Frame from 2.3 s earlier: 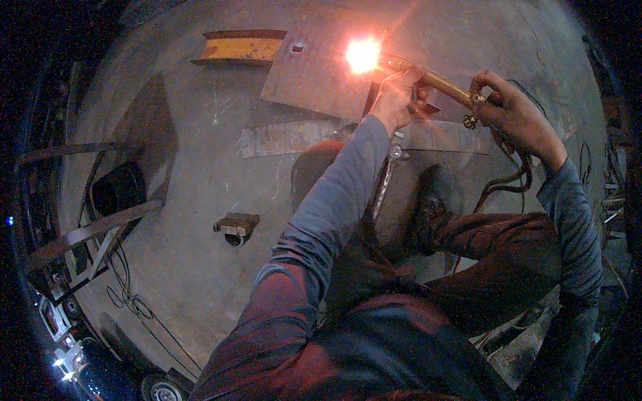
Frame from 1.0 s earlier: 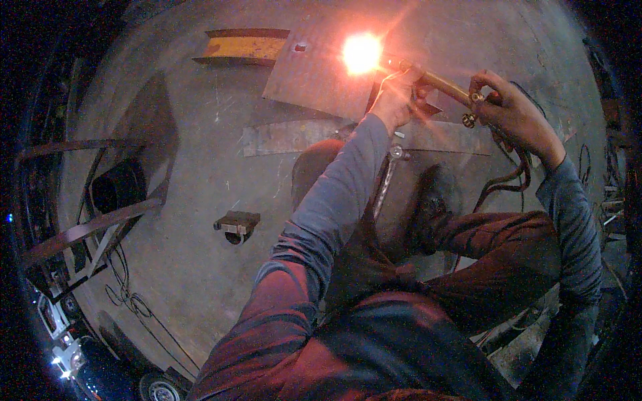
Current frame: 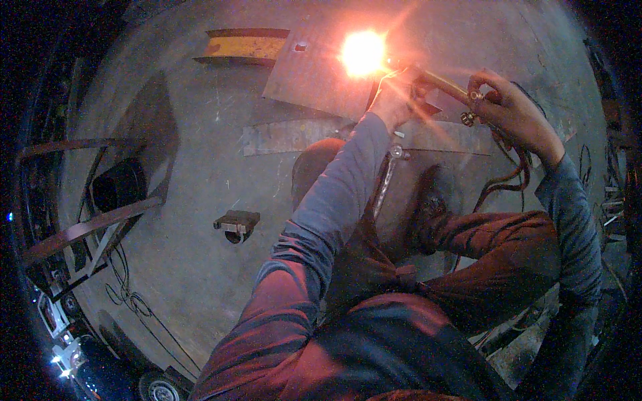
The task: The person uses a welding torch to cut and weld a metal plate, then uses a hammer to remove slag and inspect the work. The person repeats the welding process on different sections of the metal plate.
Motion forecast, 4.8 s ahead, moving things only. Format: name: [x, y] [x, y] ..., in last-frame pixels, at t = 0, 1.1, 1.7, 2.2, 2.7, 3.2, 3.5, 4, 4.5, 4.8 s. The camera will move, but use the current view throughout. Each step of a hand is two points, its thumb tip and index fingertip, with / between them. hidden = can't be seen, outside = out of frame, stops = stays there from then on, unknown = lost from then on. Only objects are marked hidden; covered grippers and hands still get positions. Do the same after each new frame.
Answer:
brass welding torch: [444, 85] [445, 85] [452, 91] [462, 84] [490, 72] [493, 85] [483, 88] [486, 83] stops
ball-peen hammer with steel handle: [385, 185] [385, 185] [385, 185] [385, 185] [385, 185] [385, 185] [385, 185] [371, 197] [397, 200] [430, 161]
green lighter: [412, 98] [413, 98] [420, 103] [446, 147] [380, 159] [331, 170] [329, 168] hidden hidden hidden
left hand: [418, 64]/[423, 72] [415, 65]/[422, 73] [428, 73]/[435, 85] [479, 123]/[477, 136] [449, 124]/[443, 115] [315, 138]/[318, 144] [316, 139]/[319, 144] [370, 193]/[363, 192] [403, 210]/[400, 201] [384, 171]/[380, 170]
right hand: [474, 106]/[475, 98] [476, 107]/[475, 97] [481, 110]/[479, 99] [495, 117]/[489, 108] [508, 101]/[500, 95] [504, 109]/[497, 106] [494, 113]/[485, 109] [427, 177]/[427, 173] [401, 197]/[392, 197] [422, 151]/[420, 148]

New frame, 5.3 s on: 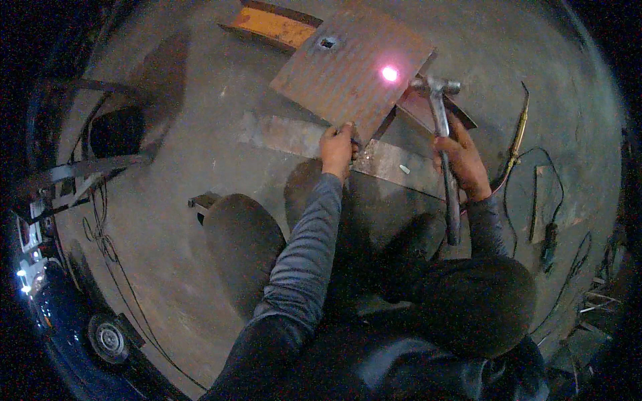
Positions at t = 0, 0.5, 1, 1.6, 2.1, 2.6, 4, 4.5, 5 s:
rusty metal plate with square hole: [354, 72] [354, 76] [351, 75] [358, 74] [353, 77] [349, 86] [262, 137] [239, 95] [235, 107]
ball-peen hammer with steel handle: [445, 150] [431, 107] [432, 89] [422, 94] [441, 138] [415, 211] [438, 171] outside [191, 135]
left hand: [350, 123]/[349, 131] [350, 128]/[349, 137] [351, 127]/[351, 134] [358, 125]/[358, 132] [320, 134]/[316, 134] [397, 25]/[387, 21] [210, 104]/[209, 103] [194, 55]/[185, 64] [186, 71]/[185, 78]
right hand: [436, 139]/[441, 111] [425, 104]/[426, 76] [427, 91]/[429, 66] [421, 100]/[422, 79] [431, 145]/[431, 130] [401, 226]/[402, 204] [431, 181]/[429, 157] [344, 47]/[332, 7] [287, 127]/[275, 88]

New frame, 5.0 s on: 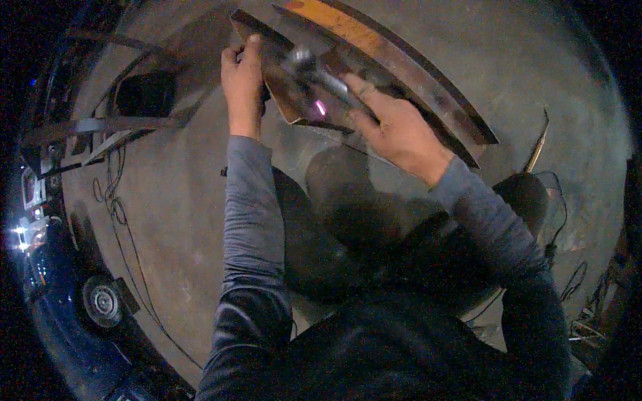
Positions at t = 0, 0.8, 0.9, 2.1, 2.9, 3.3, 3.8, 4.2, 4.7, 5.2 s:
rusty metal plate with square hole: [293, 83] [296, 109] [297, 108] [323, 85] [322, 91] [321, 92] [325, 93] [327, 89] [333, 93] [336, 93]
ball-peen hammer with steel handle: [363, 108] [477, 102] [484, 99] [390, 115] [385, 126] [387, 124] [387, 131] [391, 126] [392, 128] [394, 137]
left hand: [258, 39]/[250, 46] [230, 89]/[225, 100] [230, 90]/[226, 101] [283, 29]/[273, 41] [285, 33]/[270, 41] [286, 31]/[272, 40] [291, 33]/[275, 39] [289, 37]/[277, 42] [297, 36]/[285, 42] [301, 36]/[286, 36]
right hand: [356, 113]/[350, 78] [464, 49]/[457, 48] [475, 47]/[468, 48] [379, 131]/[384, 105] [375, 127]/[378, 103] [377, 131]/[381, 109] [379, 133]/[383, 114] [385, 130]/[386, 108] [388, 134]/[389, 111] [389, 139]/[391, 120]

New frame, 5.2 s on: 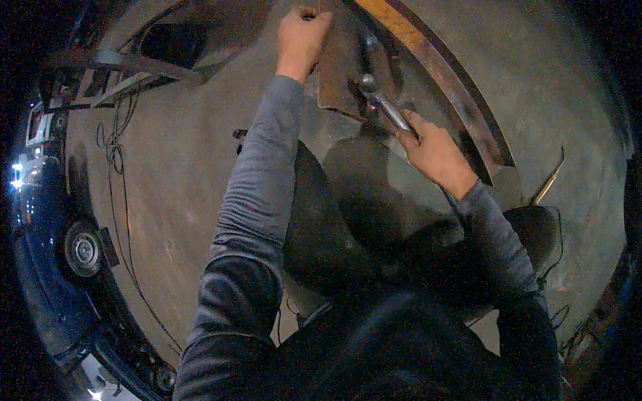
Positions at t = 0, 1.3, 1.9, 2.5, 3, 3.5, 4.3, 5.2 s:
rusty metal plate with square hole: [355, 69] [363, 125] stops
ball-peen hammer with steel handle: [407, 130] [542, 124] [531, 124] [524, 100] [513, 136] [477, 112] [440, 169] [424, 182]
small metal bracket with ring: [240, 137] [240, 137] [240, 137] [240, 137] [240, 137] [311, 117] [379, 145] [385, 137]
left hand: [330, 8]/[314, 7] [272, 134]/[265, 128] [288, 122]/[282, 116] [269, 171]/[259, 167] [228, 152]/[223, 152] [293, 116]/[287, 112] [363, 147]/[352, 145] [356, 138]/[348, 135]
right hand: [402, 130]/[408, 112] [538, 56]/[530, 56] [522, 53]/[512, 48] [510, 62]/[509, 64] [494, 58]/[493, 61] [466, 43]/[461, 47] [432, 140]/[430, 137] [416, 152]/[416, 141]

